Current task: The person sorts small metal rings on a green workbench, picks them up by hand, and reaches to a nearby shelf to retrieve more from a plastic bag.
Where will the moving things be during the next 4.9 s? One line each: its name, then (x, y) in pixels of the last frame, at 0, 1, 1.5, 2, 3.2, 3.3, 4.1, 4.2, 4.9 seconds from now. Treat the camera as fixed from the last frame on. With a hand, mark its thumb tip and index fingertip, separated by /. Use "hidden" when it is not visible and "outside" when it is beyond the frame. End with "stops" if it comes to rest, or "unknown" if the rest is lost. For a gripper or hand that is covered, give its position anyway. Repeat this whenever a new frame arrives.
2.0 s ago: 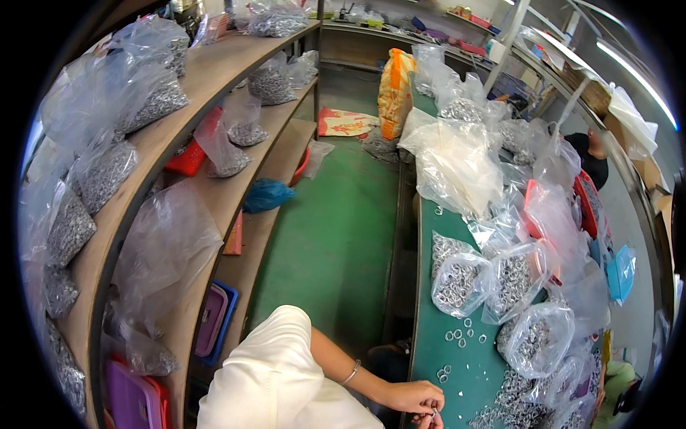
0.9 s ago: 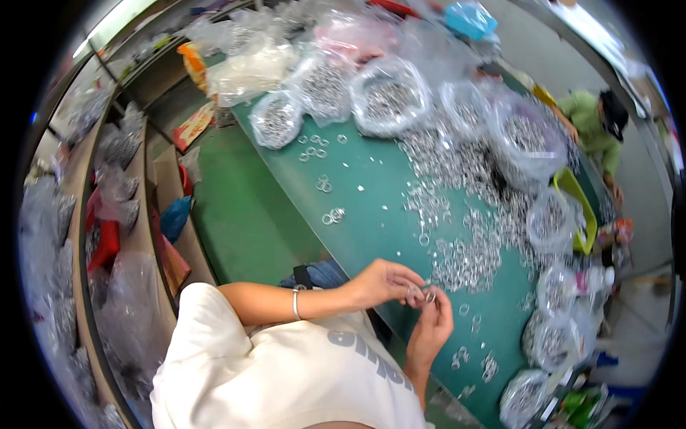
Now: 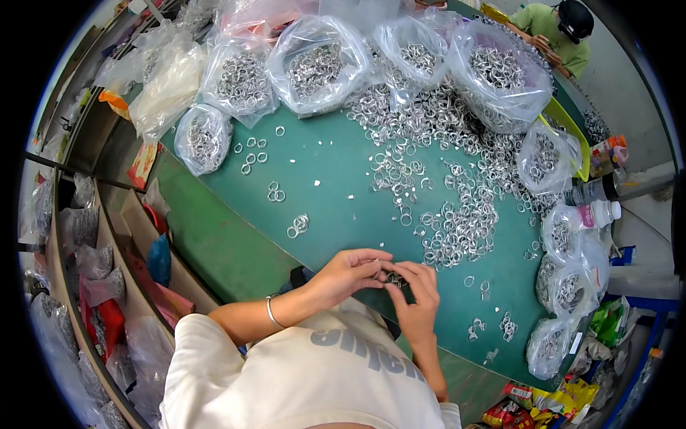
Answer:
silver metal ring: (394, 279) (289, 136) (377, 197) (521, 368) hidden hidden hidden hidden hidden
small bunch of silver rings: (386, 277) (305, 223) (330, 227) (356, 238) (362, 241) (362, 241) (366, 246) (370, 247) (362, 231)
left hand: (379, 262)/(391, 257) (318, 227)/(324, 216) (338, 235)/(345, 223) (359, 242)/(368, 237) (359, 241)/(368, 236) (359, 241)/(368, 236) (365, 250)/(374, 243) (369, 250)/(378, 243) (360, 238)/(371, 228)
right hand: (391, 281)/(398, 265) (287, 139)/(294, 131) (369, 202)/(376, 189) (523, 371)/(526, 367) (523, 370)/(526, 370) (521, 370)/(525, 369) (524, 370)/(528, 372) (527, 375)/(532, 377) (428, 244)/(433, 230)

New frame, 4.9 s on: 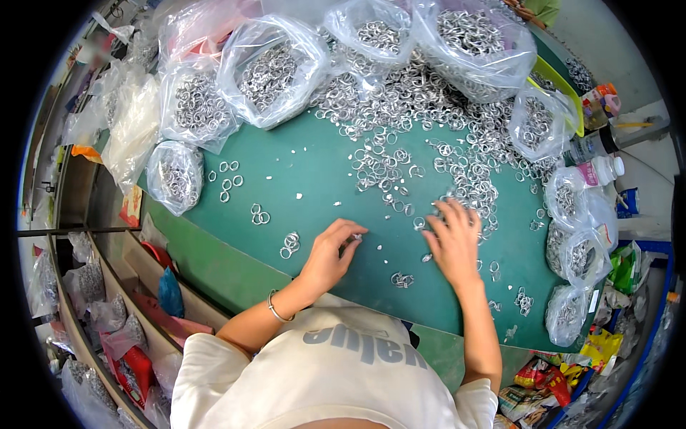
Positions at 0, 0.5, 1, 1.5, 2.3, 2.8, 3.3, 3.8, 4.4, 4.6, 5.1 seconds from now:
silver metal ring: hidden (419, 190) (417, 270) (430, 282) (440, 303) (490, 318) hidden hidden hidden hidden hidden
silver metal ring: hidden hidden hidden hidden hidden (424, 261) (428, 271) (428, 270) (340, 285) (289, 269) (273, 249)
silver metal ring: hidden hidden hidden hidden hidden hidden (494, 281) (467, 279) (359, 253) (318, 232) (301, 239)
left hand: (355, 243)/(366, 231) (372, 246)/(375, 237) (370, 249)/(377, 233) (394, 298)/(410, 270) (417, 276)/(429, 258) (418, 266)/(427, 259) (428, 277)/(440, 270) (428, 270)/(437, 260) (342, 289)/(349, 284) (295, 272)/(299, 263) (278, 254)/(280, 234)
right hand: (428, 233)/(430, 218) (422, 193)/(425, 193) (427, 268)/(427, 267) (434, 287)/(440, 284) (438, 308)/(448, 301) (492, 321)/(502, 314) (483, 284)/(498, 272) (456, 284)/(467, 273) (367, 263)/(364, 243) (326, 243)/(318, 224) (333, 250)/(322, 235)

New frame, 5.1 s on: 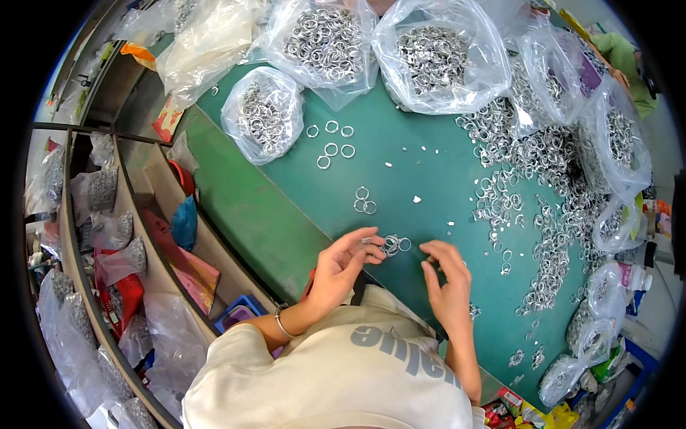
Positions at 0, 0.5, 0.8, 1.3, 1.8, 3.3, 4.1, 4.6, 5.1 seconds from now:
silver metal ring: (364, 242) (439, 273) (533, 238) hidden hidden hidden hidden hidden hidden
left hand: (369, 251)/(377, 229) (433, 285)/(444, 266) (529, 245)/(540, 233) (654, 166)/(659, 149) (540, 238)/(557, 224) (499, 221)/(508, 206) (481, 229)/(491, 215) (468, 228)/(473, 223) (473, 228)/(479, 217)
right hand: (426, 265)/(423, 248) (452, 289)/(457, 274) (489, 298)/(495, 285) (506, 298)/(511, 290) (533, 269)/(554, 261) (524, 239)/(535, 231) (506, 248)/(514, 243) (518, 244)/(526, 236) (501, 244)/(507, 240)

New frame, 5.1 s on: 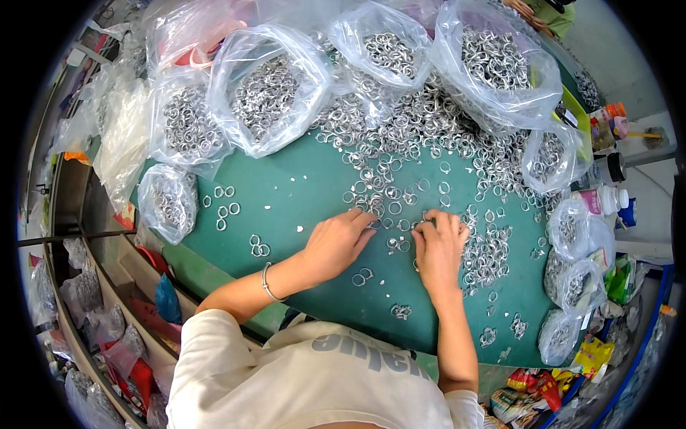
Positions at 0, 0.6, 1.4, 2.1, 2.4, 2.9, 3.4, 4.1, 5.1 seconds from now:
silver metal ring: hidden (411, 258) (383, 286) (395, 279) (381, 276) (392, 276) (393, 275) (382, 278) hidden
small bunch of silver rings: hidden hidden hidden (353, 281) (350, 281) (349, 270) (336, 249) (307, 215) hidden
left hand: (370, 233)/(373, 220) (357, 260)/(361, 246) (345, 308)/(347, 301) (367, 286)/(374, 272) (365, 284)/(377, 270) (340, 249)/(373, 249) (332, 247)/(350, 225) (321, 218)/(333, 201) (377, 258)/(390, 258)
right hand: (416, 234)/(420, 227) (407, 266)/(414, 258) (385, 296)/(390, 290) (394, 283)/(392, 279) (384, 281)/(381, 272) (392, 284)/(390, 277) (394, 283)/(392, 276) (386, 284)/(383, 277) (381, 276)/(384, 267)

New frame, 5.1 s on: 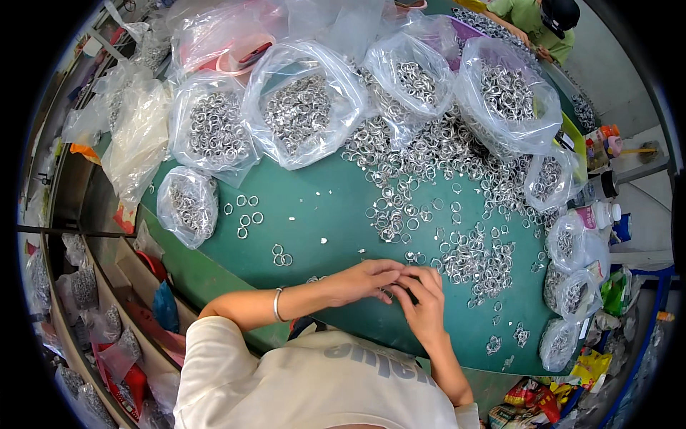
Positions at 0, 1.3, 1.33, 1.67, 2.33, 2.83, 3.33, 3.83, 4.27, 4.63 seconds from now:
silver metal ring: hidden (443, 235) (443, 237) (474, 230) (489, 234) (495, 233) (489, 226) (446, 260) hidden hidden
left hand: (397, 269)/(407, 270) (379, 200)/(377, 193) (378, 202)/(377, 193) (385, 201)/(398, 185) (397, 194)/(406, 187) (399, 189)/(408, 183) (404, 222)/(421, 211) (401, 242)/(415, 224) (361, 245)/(377, 225) (372, 229)/(376, 211)
right hand: (399, 286)/(402, 278) (441, 240)/(443, 241) (444, 241)/(444, 242) (474, 225)/(469, 221) (491, 236)/(490, 218) (496, 229)/(496, 235) (490, 226)/(485, 225) (444, 266)/(445, 256) (441, 227)/(440, 216) (400, 229)/(399, 220)

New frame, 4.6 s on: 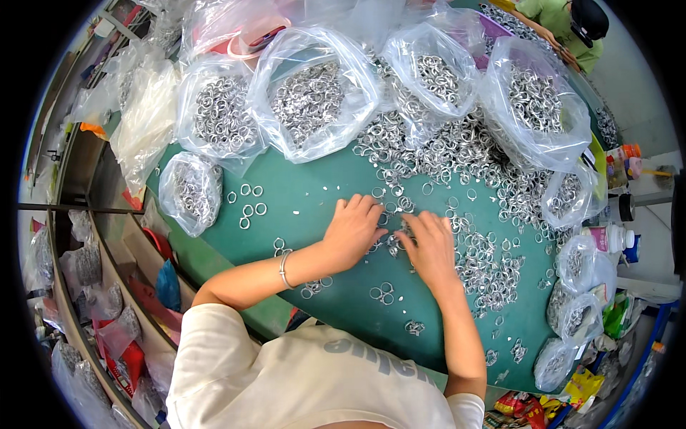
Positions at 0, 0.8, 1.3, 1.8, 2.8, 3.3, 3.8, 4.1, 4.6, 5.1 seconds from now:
silver metal ring: hidden hidden hidden hidden hidden hidden hidden (432, 265) (438, 281) (449, 289)
left hand: (378, 229)/(383, 211) (351, 222)/(363, 204) (366, 264)/(380, 247) (375, 214)/(383, 195) (398, 269)/(415, 256) (403, 299)/(419, 275) (428, 256)/(437, 248) (425, 271)/(426, 261) (430, 284)/(436, 274) (431, 250)/(436, 247)
right hand: (406, 232)/(407, 222) (430, 243)/(435, 227) (401, 250)/(406, 233) (422, 259)/(429, 253) (437, 286)/(450, 269) (448, 289)/(457, 277) (470, 290)/(476, 281) (445, 290)/(448, 283) (442, 286)/(437, 289) (455, 293)/(462, 287)

